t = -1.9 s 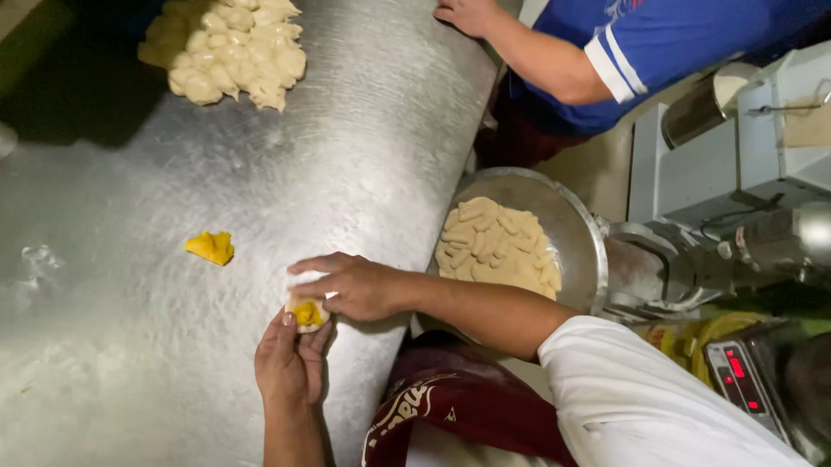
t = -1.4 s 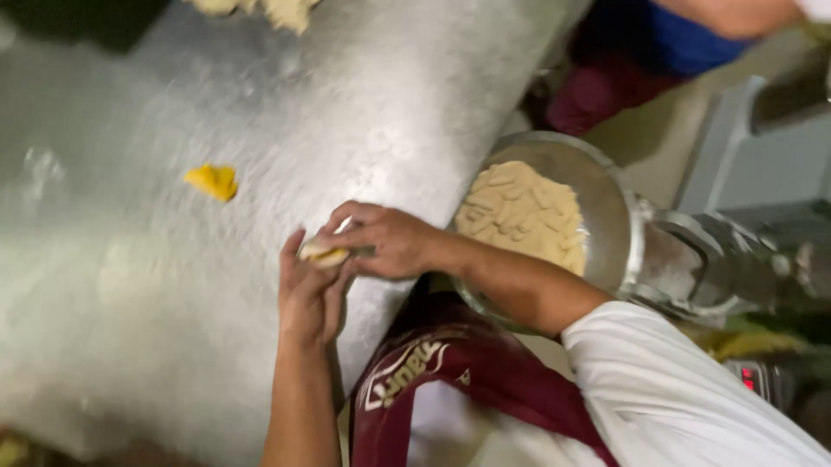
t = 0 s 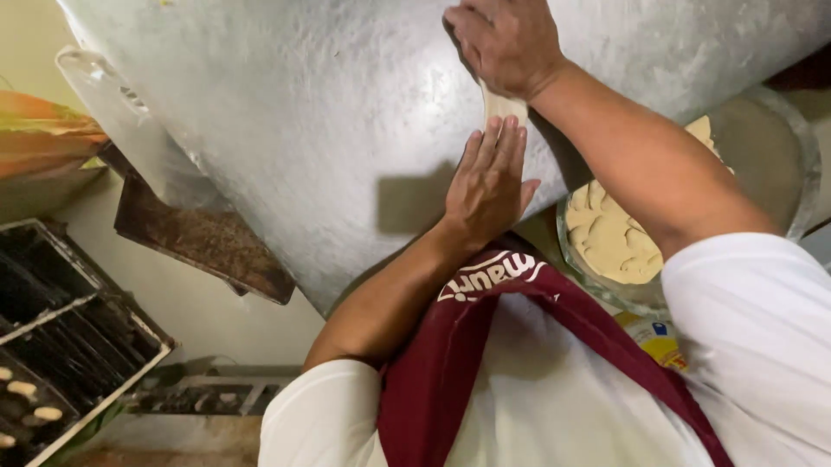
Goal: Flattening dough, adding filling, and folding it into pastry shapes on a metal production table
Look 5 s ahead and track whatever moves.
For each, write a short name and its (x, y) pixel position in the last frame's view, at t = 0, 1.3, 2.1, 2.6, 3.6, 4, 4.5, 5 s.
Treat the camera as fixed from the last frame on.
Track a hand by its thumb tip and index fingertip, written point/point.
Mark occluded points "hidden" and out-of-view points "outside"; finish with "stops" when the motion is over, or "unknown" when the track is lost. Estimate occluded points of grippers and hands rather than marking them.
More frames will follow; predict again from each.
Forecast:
pale dough piece: (503, 104) (515, 100) (517, 133) hidden hidden hidden hidden hidden
left hand: (534, 181)/(524, 130) (508, 141)/(514, 108) (506, 184)/(510, 145) (406, 169)/(403, 155) (415, 128)/(403, 110) (408, 132)/(401, 118) (454, 128)/(451, 105) (449, 146)/(439, 113)
right hand: (463, 23)/(451, 16) (534, 122)/(520, 104) (531, 162)/(516, 157) (467, 232)/(488, 177) outside unknown

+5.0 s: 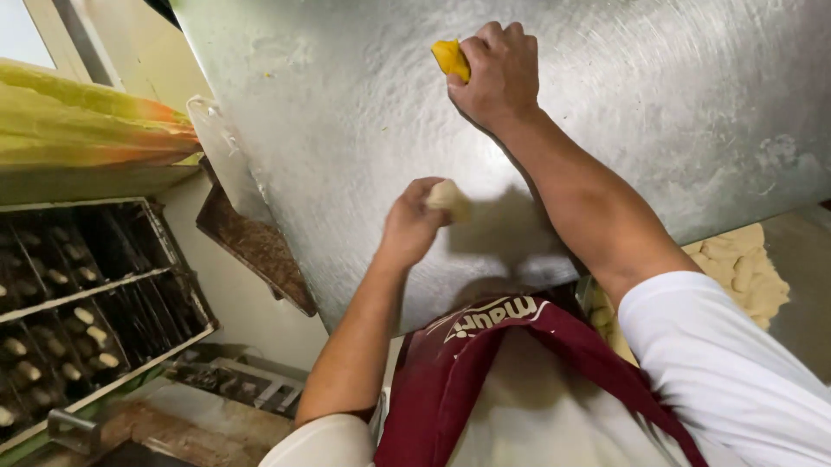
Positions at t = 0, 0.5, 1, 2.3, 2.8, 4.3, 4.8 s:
pale dough piece: (448, 200) (431, 207) (461, 235) hidden (524, 195) (497, 207) (515, 220)
small piece of yellow filling: hidden (486, 140) (463, 235) hidden hidden hidden hidden
left hand: (449, 218)/(448, 188) (407, 201)/(432, 193) (461, 242)/(463, 205) (539, 256)/(531, 213) (512, 256)/(517, 218) (493, 257)/(495, 230) (412, 255)/(411, 242)
right hand: (455, 77)/(471, 56) (481, 145)/(489, 126) (476, 228)/(473, 221) (491, 151)/(491, 146) (512, 247)/(526, 216) (514, 188)/(513, 184) (455, 168)/(489, 113)

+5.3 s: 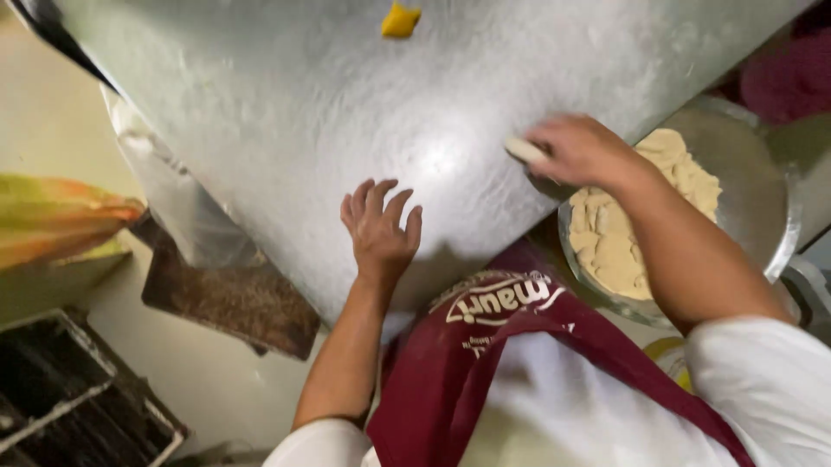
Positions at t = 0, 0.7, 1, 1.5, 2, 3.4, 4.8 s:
pale dough piece: hidden hidden outside (460, 11) (391, 58) (490, 118) (491, 123)
left hand: (415, 209)/(410, 198) (428, 129)/(422, 120) (415, 139)/(412, 128) (455, 132)/(444, 123) (396, 57)/(379, 50) (490, 124)/(484, 112) (506, 195)/(504, 160)
right hand: (536, 172)/(525, 150) outside outside (425, 99)/(415, 68) (404, 31)/(403, 2) (504, 111)/(497, 102) (512, 179)/(510, 160)

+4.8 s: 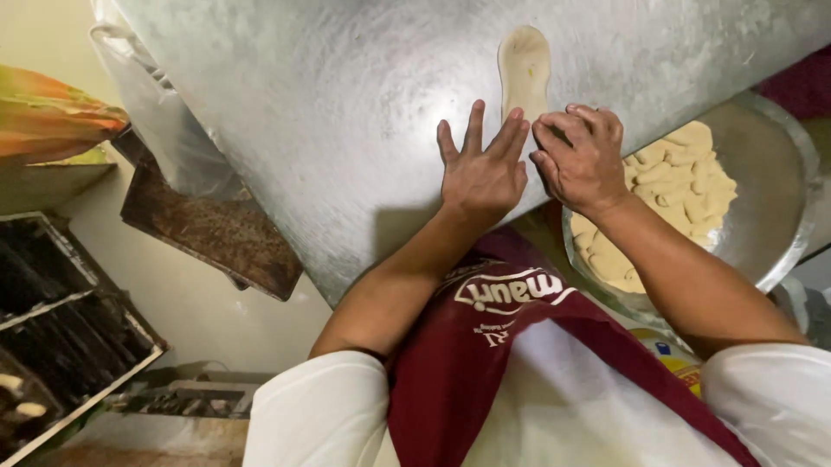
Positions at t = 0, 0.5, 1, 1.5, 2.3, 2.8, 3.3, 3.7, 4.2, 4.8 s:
pale dough piece: (525, 75) (540, 81) (538, 93) (537, 80) (532, 96) (530, 106) hidden hidden hidden hidden
pale dough piece: hidden hidden hidden hidden hidden hidden hidden outside outside (507, 118)
left hand: (525, 163)/(530, 121) (540, 132)/(523, 123) (528, 126)/(532, 86) (530, 145)/(532, 98) (376, 221)/(375, 206) (386, 114)/(388, 98) outside outside (424, 11)/outside (424, 137)/(430, 126)
right hand: (535, 145)/(537, 123) (566, 109)/(553, 96) (557, 93)/(546, 82) (540, 113)/(535, 106) (459, 48)/outside (541, 132)/(531, 103) outside outside outside (518, 52)/(508, 46)

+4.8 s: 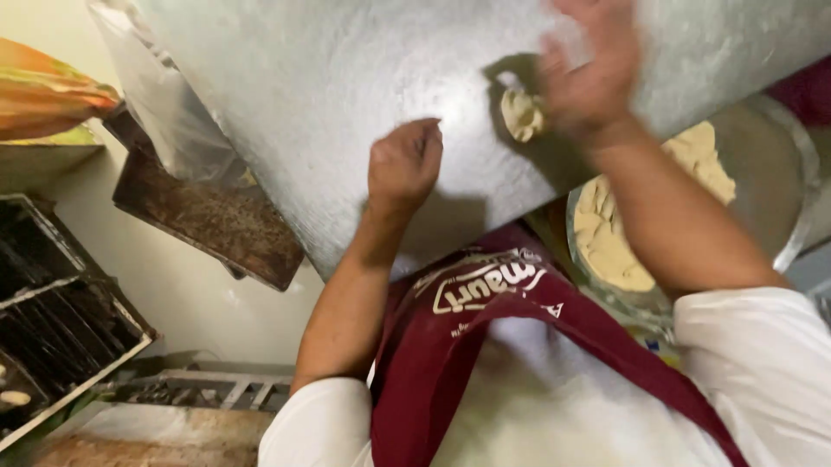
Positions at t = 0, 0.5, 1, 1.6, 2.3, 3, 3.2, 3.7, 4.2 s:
pale dough piece: (522, 114) (563, 103) (459, 38) (489, 109) (523, 89) (505, 98) (512, 87) (524, 99) (530, 81)
lump of yellow filling: outside outside (455, 60) (487, 108) hidden hidden hidden hidden hidden
left hand: (434, 132)/(440, 120) (527, 114)/(532, 120) (464, 81)/(444, 53) (499, 146)/(465, 66) (499, 126)/(509, 76) (536, 193)/(525, 134) (528, 174)/(514, 118) (500, 198)/(505, 151) (514, 131)/(514, 94)
right hand: (537, 47)/(526, 40) outside (476, 34)/(464, 12) (505, 130)/(491, 79) (519, 94)/(518, 45) (448, 28)/(449, 6) (517, 144)/(519, 112) (520, 179)/(526, 152) (528, 114)/(523, 92)

